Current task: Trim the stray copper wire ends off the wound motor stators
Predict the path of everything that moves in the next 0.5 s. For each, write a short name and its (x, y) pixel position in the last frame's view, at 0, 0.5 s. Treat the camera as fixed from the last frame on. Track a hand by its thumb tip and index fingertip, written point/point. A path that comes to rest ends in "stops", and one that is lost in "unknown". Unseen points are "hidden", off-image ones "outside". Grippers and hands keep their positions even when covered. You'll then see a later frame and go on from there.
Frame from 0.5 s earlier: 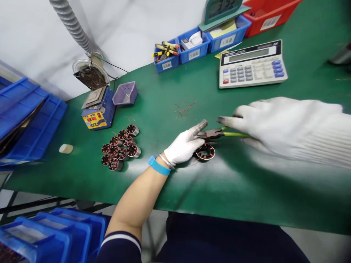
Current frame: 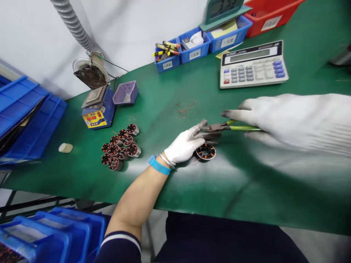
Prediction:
left hand: (242, 137)/(240, 117) (214, 118)/(206, 110)

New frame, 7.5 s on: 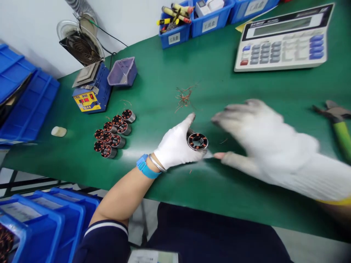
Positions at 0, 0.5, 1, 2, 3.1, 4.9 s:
copper-wound motor stator: (197, 142) (195, 142) (197, 143) (205, 136) (206, 147) (191, 140)
left hand: (236, 146)/(226, 111) (233, 143)/(235, 139) (234, 142)/(233, 142) (246, 152)/(239, 132) (241, 132)/(228, 135) (229, 147)/(222, 132)
right hand: (245, 146)/(242, 119) (248, 143)/(242, 143) (242, 136)/(247, 137) (255, 147)/(262, 152) (250, 148)/(263, 154) (247, 127)/(255, 103)

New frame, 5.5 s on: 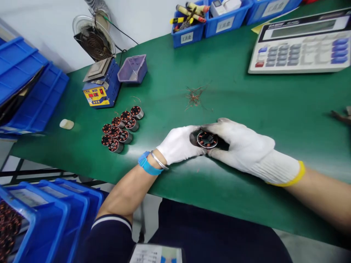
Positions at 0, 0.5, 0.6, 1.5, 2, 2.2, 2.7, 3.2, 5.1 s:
copper-wound motor stator: (207, 140) (212, 139) (214, 137) (219, 132) (216, 130) (213, 136) (174, 114) (176, 118) (208, 152)
green-handled cutting pliers: (344, 118) (344, 118) (344, 118) (344, 118) (344, 118) (344, 118) (344, 118) (344, 118) (286, 136)
left hand: (242, 148)/(240, 134) (242, 125)/(228, 129) (253, 142)/(232, 142) (238, 116)/(225, 131) (214, 102)/(209, 121) (244, 119)/(227, 132) (210, 105)/(202, 119) (223, 132)/(219, 115) (254, 142)/(256, 141)
right hand: (240, 143)/(232, 130) (242, 140)/(245, 136) (244, 139)/(247, 135) (246, 137)/(256, 135) (243, 135)/(254, 129) (241, 142)/(253, 141) (241, 140)/(249, 137) (246, 136)/(244, 125) (335, 150)/(316, 124)

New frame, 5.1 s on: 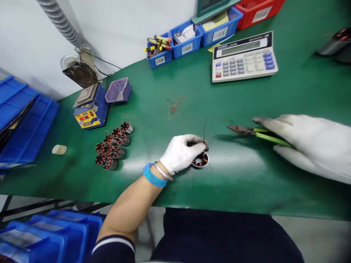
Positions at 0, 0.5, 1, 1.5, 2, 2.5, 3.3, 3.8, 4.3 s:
green-handled cutting pliers: (261, 134) (236, 142) (245, 135) (258, 120) stops
left hand: (237, 143)/(238, 143) (239, 144)/(238, 144) (230, 142)/(231, 140) (232, 163)/(221, 150) (244, 163)/(220, 150) (237, 155)/(221, 149) (244, 168)/(229, 159) (243, 162)/(226, 158) (237, 153)/(227, 146)
right hand: (302, 139)/(283, 119) (281, 143)/(260, 130) (279, 139)/(270, 125) (232, 174)/(241, 159) unknown

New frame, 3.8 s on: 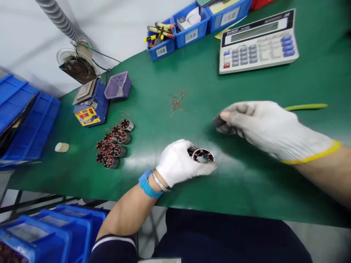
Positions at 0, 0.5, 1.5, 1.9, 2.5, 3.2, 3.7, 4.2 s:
copper-wound motor stator: (202, 157) (205, 160) (199, 162) (200, 163) (199, 164) (198, 165) (198, 169) (198, 169)
green-handled cutting pliers: (290, 108) (290, 108) (290, 108) (290, 108) (290, 108) (290, 108) (290, 108) (270, 134)
left hand: (248, 162)/(229, 156) (241, 152)/(231, 144) (220, 124)/(210, 130) (239, 144)/(229, 145) (243, 147)/(228, 147) (239, 158)/(229, 155) (227, 148)/(237, 140) (234, 145)/(223, 121)

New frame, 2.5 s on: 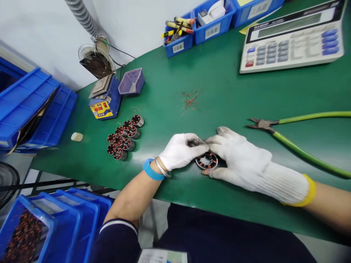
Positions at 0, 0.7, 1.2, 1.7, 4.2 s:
green-handled cutting pliers: (284, 131) (284, 131) (284, 131) (286, 139) hidden
left hand: (254, 148)/(238, 147) (248, 159)/(238, 156) (237, 148)/(248, 141) (245, 145)/(235, 121) (220, 129)/(213, 112)

